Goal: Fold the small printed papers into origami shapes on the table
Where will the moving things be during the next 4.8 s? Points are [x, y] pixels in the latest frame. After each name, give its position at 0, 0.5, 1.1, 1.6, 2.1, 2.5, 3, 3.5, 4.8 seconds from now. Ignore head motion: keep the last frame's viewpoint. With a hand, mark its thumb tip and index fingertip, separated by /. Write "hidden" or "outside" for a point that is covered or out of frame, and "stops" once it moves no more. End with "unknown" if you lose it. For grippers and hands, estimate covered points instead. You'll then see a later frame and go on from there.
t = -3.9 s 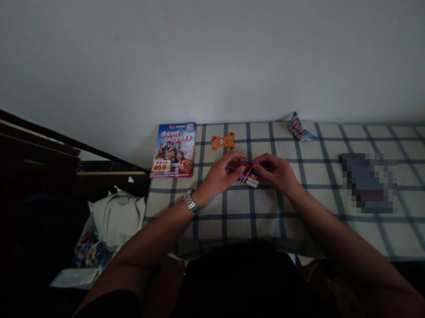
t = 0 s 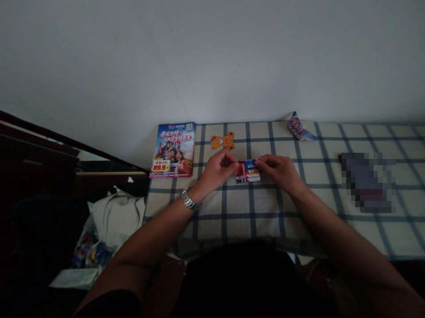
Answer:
folded colorful printed paper: [248, 171] [249, 178] [249, 175] [247, 177] [246, 174] [244, 171] [244, 171] [243, 166] [239, 165]
left hand: [241, 163]/[235, 163] [245, 170]/[244, 171] [245, 168]/[240, 170] [245, 167]/[241, 170] [244, 163]/[239, 166] [242, 161]/[236, 165] [242, 161]/[236, 164] [240, 159]/[234, 157] [236, 165]/[235, 162]
right hand: [254, 162]/[253, 166] [251, 167]/[249, 170] [253, 165]/[250, 171] [251, 168]/[247, 171] [253, 164]/[250, 170] [254, 165]/[249, 169] [254, 165]/[249, 168] [254, 162]/[254, 161] [247, 176]/[242, 168]

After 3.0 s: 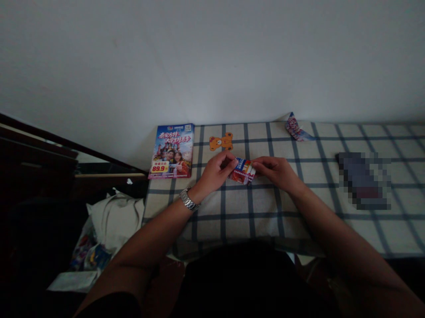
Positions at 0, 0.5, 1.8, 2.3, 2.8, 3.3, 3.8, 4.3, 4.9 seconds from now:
left hand: [240, 161]/[235, 165] [238, 160]/[233, 158] [234, 166]/[233, 163] [237, 169]/[240, 164] [237, 179]/[243, 171] [239, 178]/[243, 173] [239, 175]/[243, 172] [239, 170]/[239, 168] [237, 168]/[238, 165]
right hand: [252, 165]/[248, 168] [252, 163]/[252, 162] [246, 176]/[240, 169] [246, 175]/[240, 171] [249, 173]/[243, 173] [250, 173]/[244, 173] [248, 174]/[243, 173] [248, 171]/[245, 170] [249, 167]/[248, 167]

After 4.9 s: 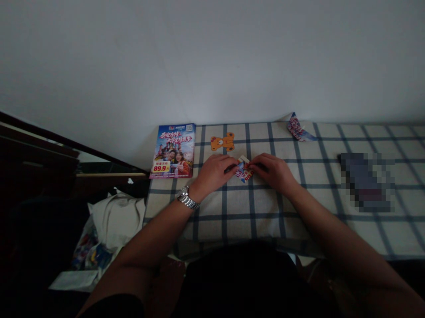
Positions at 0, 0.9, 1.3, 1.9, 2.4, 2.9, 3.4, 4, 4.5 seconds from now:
right hand: [250, 167]/[249, 167] [250, 164]/[250, 165] [248, 162]/[248, 161] [246, 164]/[242, 161] [245, 165]/[242, 159] [249, 166]/[250, 158] [248, 166]/[247, 164] [250, 164]/[249, 169] [253, 161]/[251, 164]

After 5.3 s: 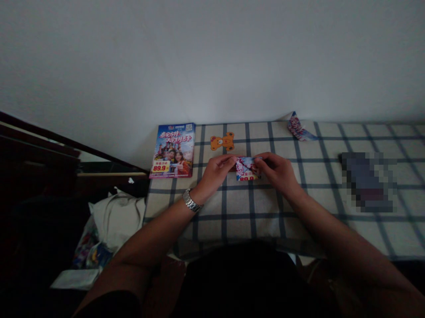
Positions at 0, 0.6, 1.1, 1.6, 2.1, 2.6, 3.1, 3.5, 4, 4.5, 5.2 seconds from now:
folded colorful printed paper: [246, 169] [246, 171] [246, 170] [247, 171] [248, 178] [245, 169] [248, 172] [248, 176] [247, 172] stops
left hand: [238, 159]/[244, 158] [240, 159]/[242, 162] [243, 163]/[243, 161] [243, 163]/[240, 163] [245, 168]/[244, 167] [242, 163]/[236, 165] [244, 170]/[240, 168] [244, 169]/[248, 166] [240, 164]/[240, 162] stops
right hand: [255, 160]/[252, 162] [253, 161]/[251, 163] [254, 161]/[251, 163] [253, 161]/[251, 163] [250, 166]/[248, 169] [250, 166]/[249, 162] [251, 165]/[251, 163] [248, 169]/[248, 168] [253, 163]/[249, 161] stops

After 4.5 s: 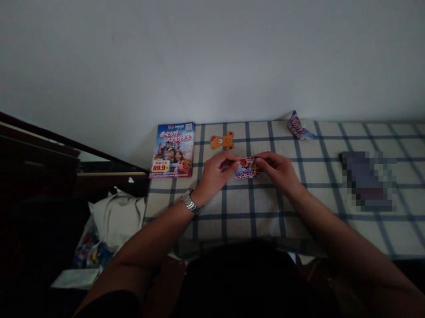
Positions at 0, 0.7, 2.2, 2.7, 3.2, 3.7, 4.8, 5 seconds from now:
folded colorful printed paper: [246, 168] [247, 169] [246, 172] [246, 172] [246, 172] [246, 173] [249, 177] [249, 178]
left hand: [239, 164]/[240, 161] [241, 164]/[241, 161] [245, 165]/[242, 162] [246, 165]/[244, 163] [245, 166]/[242, 164] [246, 166]/[241, 164] [247, 168]/[245, 165] [248, 169]/[245, 168]
right hand: [255, 161]/[252, 160] [256, 160]/[253, 159] [252, 163]/[251, 162] [250, 165]/[252, 166] [252, 162]/[250, 164] [251, 164]/[250, 163] [249, 169]/[251, 171] [248, 169]/[250, 172]

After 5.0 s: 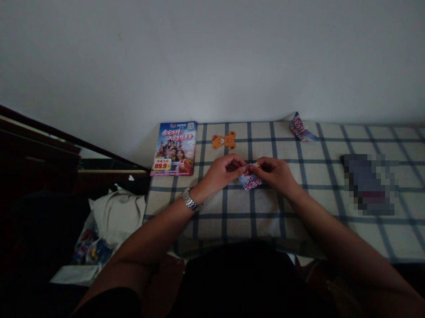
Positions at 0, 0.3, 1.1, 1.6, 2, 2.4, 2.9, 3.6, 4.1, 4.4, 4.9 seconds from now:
folded colorful printed paper: [250, 178] [251, 178] [252, 172] [250, 177] [249, 170] [252, 166] [253, 167] [251, 164] [248, 164] stops
left hand: [249, 169]/[246, 168] [249, 170]/[245, 169] [248, 167]/[243, 167] [250, 168]/[247, 169] [245, 161]/[240, 163] [246, 164]/[241, 163] [250, 169]/[246, 173] stops
right hand: [249, 169]/[251, 172] [252, 165]/[253, 168] [249, 168]/[252, 171] [247, 173]/[252, 177] [247, 170]/[249, 163] [250, 168]/[251, 167] [253, 168]/[258, 173] [252, 167]/[256, 171] [249, 168]/[251, 171] stops

